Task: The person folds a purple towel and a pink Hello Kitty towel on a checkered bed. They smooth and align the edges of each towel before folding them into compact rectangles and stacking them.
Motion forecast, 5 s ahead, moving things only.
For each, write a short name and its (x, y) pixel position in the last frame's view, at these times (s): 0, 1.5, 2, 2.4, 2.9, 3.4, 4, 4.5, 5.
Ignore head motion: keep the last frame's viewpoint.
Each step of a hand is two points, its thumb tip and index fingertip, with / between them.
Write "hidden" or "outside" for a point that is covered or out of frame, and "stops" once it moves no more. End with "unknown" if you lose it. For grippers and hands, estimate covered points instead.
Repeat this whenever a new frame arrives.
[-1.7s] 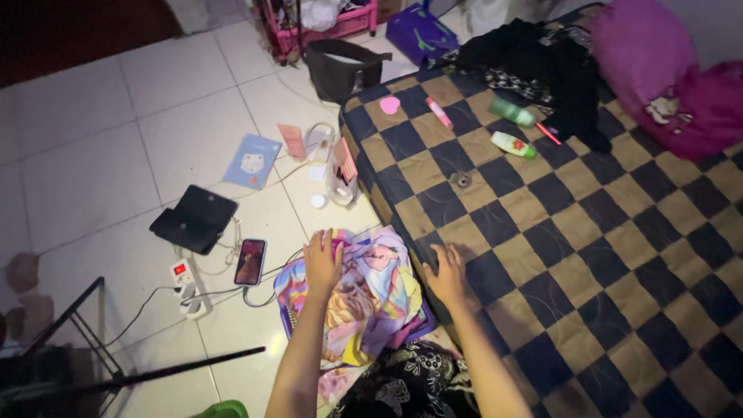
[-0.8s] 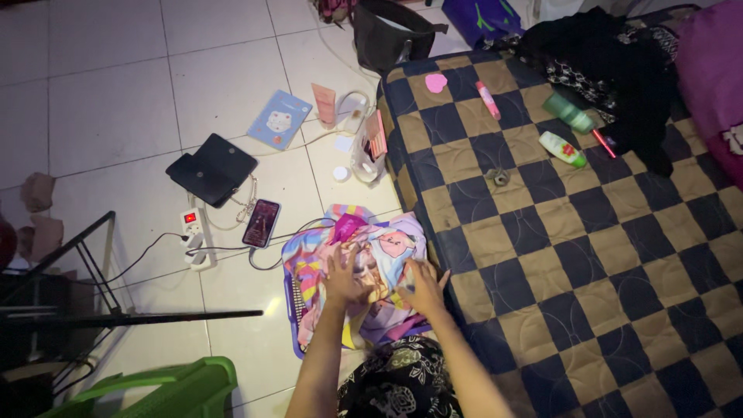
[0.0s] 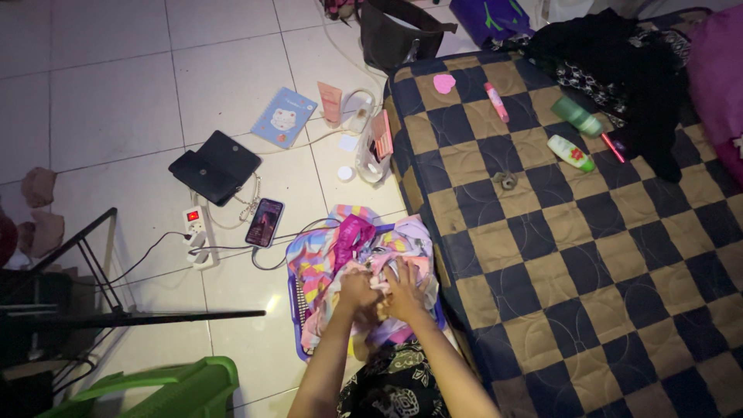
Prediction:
pastel striped pillowcase: (313, 254) (313, 254) (323, 254) (326, 259) (335, 268) (359, 253) (359, 259) (364, 246) (376, 283)
pale pink cartoon-print cloth: (374, 286) (372, 306) (401, 335) stops
left hand: (382, 292)/(371, 274) (333, 278)/(331, 277) (368, 277)/(367, 280) (377, 280)/(376, 276) (326, 267)/(310, 254) (350, 278)/(360, 275) (378, 300)/(341, 268) (346, 292)/(341, 273) (355, 283)/(356, 272)
right hand: (382, 311)/(385, 267) (387, 312)/(407, 278) (386, 307)/(383, 272) (375, 292)/(374, 280) (373, 304)/(375, 292) (368, 298)/(383, 253) (368, 282)/(368, 276) (401, 256)/(403, 244) (403, 313)/(407, 257)

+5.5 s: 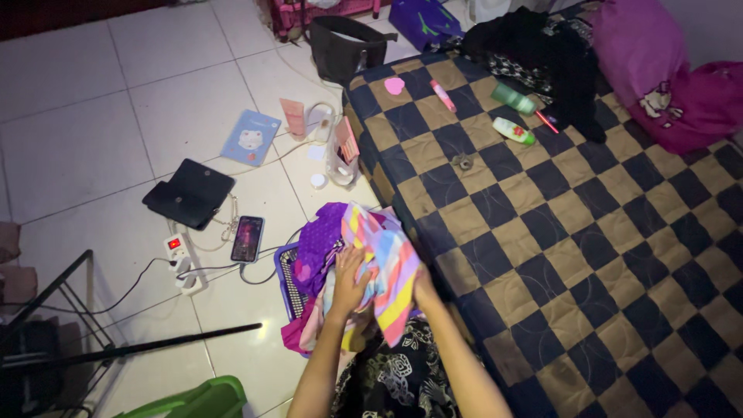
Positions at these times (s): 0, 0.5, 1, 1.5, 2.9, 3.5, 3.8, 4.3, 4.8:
pastel striped pillowcase: (384, 265) (430, 276) (469, 294) (556, 324) (609, 332) (612, 326) (619, 324) (624, 326) (624, 333)
left hand: (369, 272)/(363, 252) (393, 269)/(396, 266) (435, 268)/(432, 277) (529, 272)/(521, 285) (553, 279)/(548, 276) (536, 282)/(537, 262) (546, 274)/(544, 272) (541, 268)/(541, 253) (550, 283)/(544, 266)
right hand: (412, 257)/(406, 254) (468, 267)/(455, 261) (510, 294)/(504, 283) (601, 349)/(590, 334) (669, 376)/(678, 378) (608, 367)/(643, 364) (619, 381)/(635, 380) (678, 416)/(677, 409) (620, 377)/(660, 400)

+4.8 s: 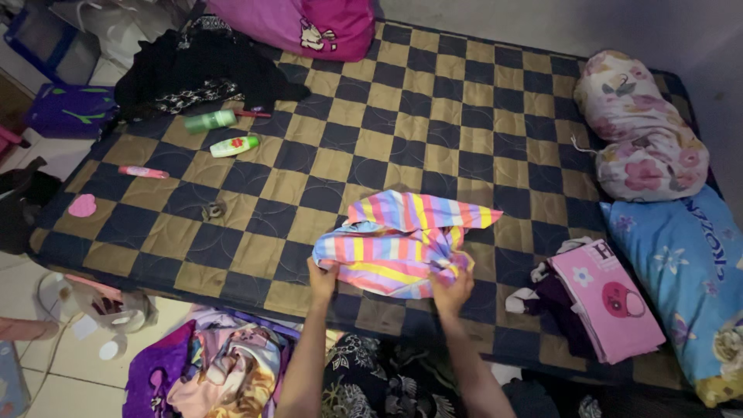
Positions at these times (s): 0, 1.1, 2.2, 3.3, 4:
pastel striped pillowcase: (401, 244) (401, 250) (407, 228) (406, 164) (399, 183)
left hand: (336, 257)/(323, 249) (319, 280)/(317, 266) (348, 211)/(356, 215) (317, 222)/(320, 216) (313, 247)/(313, 245)
right hand: (430, 270)/(458, 259) (465, 293)/(459, 295) (470, 211)/(454, 210) (490, 235)/(488, 233) (485, 267)/(478, 265)

